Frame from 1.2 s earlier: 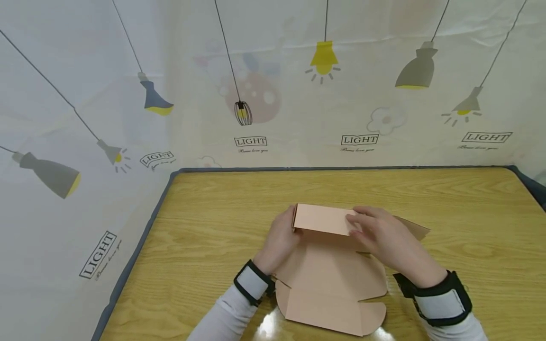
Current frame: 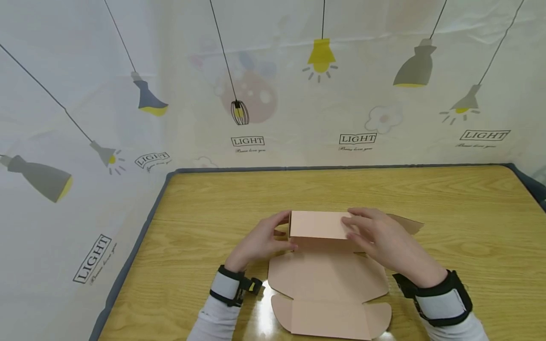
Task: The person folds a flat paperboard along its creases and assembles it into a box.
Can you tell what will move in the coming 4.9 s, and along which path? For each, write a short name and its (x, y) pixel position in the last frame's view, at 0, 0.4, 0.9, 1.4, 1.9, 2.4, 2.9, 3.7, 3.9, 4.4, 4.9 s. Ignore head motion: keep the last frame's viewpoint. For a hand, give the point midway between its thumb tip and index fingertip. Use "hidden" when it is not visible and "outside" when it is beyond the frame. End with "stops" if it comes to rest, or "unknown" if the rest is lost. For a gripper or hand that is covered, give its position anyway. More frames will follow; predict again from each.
right hand: (342, 224) (342, 224) (349, 229) (357, 230) (359, 229) (354, 232) (352, 231) (358, 229) (362, 232) (364, 243) (358, 240)

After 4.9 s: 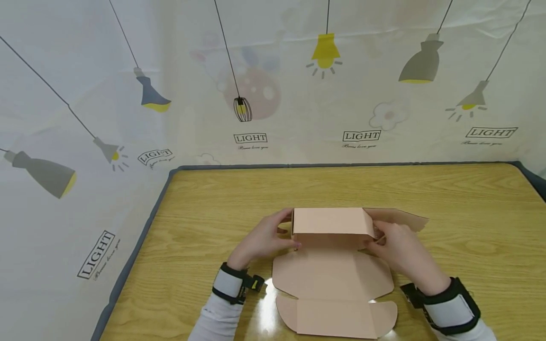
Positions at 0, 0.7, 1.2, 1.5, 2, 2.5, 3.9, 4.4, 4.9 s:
right hand: (361, 238) (354, 235) (358, 239) (357, 238) (357, 236) (357, 234) (371, 223) (388, 217) (390, 217)

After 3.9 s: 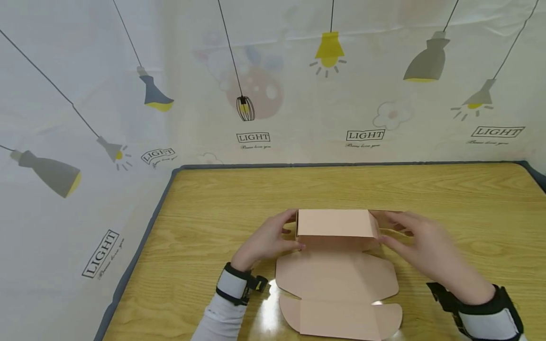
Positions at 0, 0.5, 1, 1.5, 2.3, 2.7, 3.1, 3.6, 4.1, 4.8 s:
right hand: (375, 224) (392, 218) (394, 217) (390, 231) (381, 259) (377, 260) (369, 250) (374, 249) (368, 238) (353, 228)

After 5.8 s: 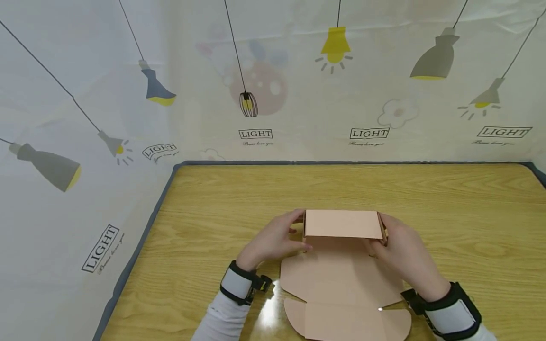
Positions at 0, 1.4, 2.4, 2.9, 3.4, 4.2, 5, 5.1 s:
pink paperboard box: (343, 267) (348, 270) (339, 269) (340, 270) (341, 266) (339, 263) (339, 250) (338, 246)
left hand: (312, 226) (317, 230) (311, 229) (312, 229) (308, 224) (316, 218) (303, 218) (300, 220)
right hand: (366, 225) (375, 230) (362, 236) (362, 235) (368, 229) (387, 280) (384, 242) (381, 231)

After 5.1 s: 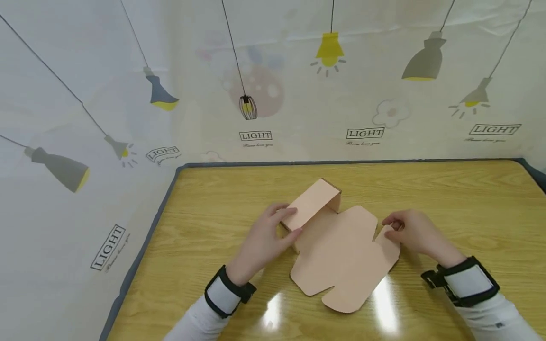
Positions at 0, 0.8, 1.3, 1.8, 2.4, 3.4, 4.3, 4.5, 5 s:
pink paperboard box: (336, 242) (329, 241) (329, 242) (331, 238) (332, 237) (331, 237) (332, 235) stops
left hand: (299, 218) (287, 197) (303, 186) (292, 204) (286, 210) stops
right hand: (378, 227) (384, 220) (377, 252) (370, 217) (368, 208) (373, 212) (377, 215) (372, 220) (372, 215)

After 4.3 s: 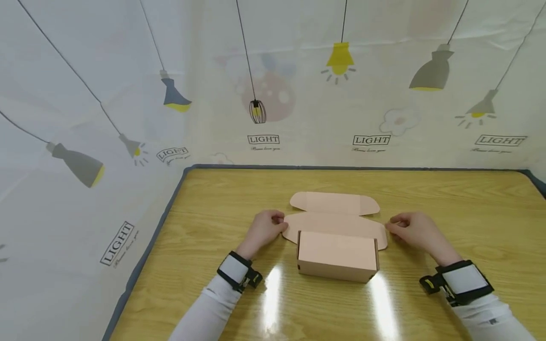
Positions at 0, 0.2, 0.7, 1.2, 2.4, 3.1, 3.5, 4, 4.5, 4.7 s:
pink paperboard box: (337, 239) (337, 239) (339, 235) (343, 228) (341, 223) stops
left hand: (287, 218) (287, 218) (288, 214) (289, 199) (293, 198) (302, 201) stops
right hand: (382, 221) (377, 226) (377, 221) (386, 205) (385, 212) (376, 211) (374, 209) (370, 213) stops

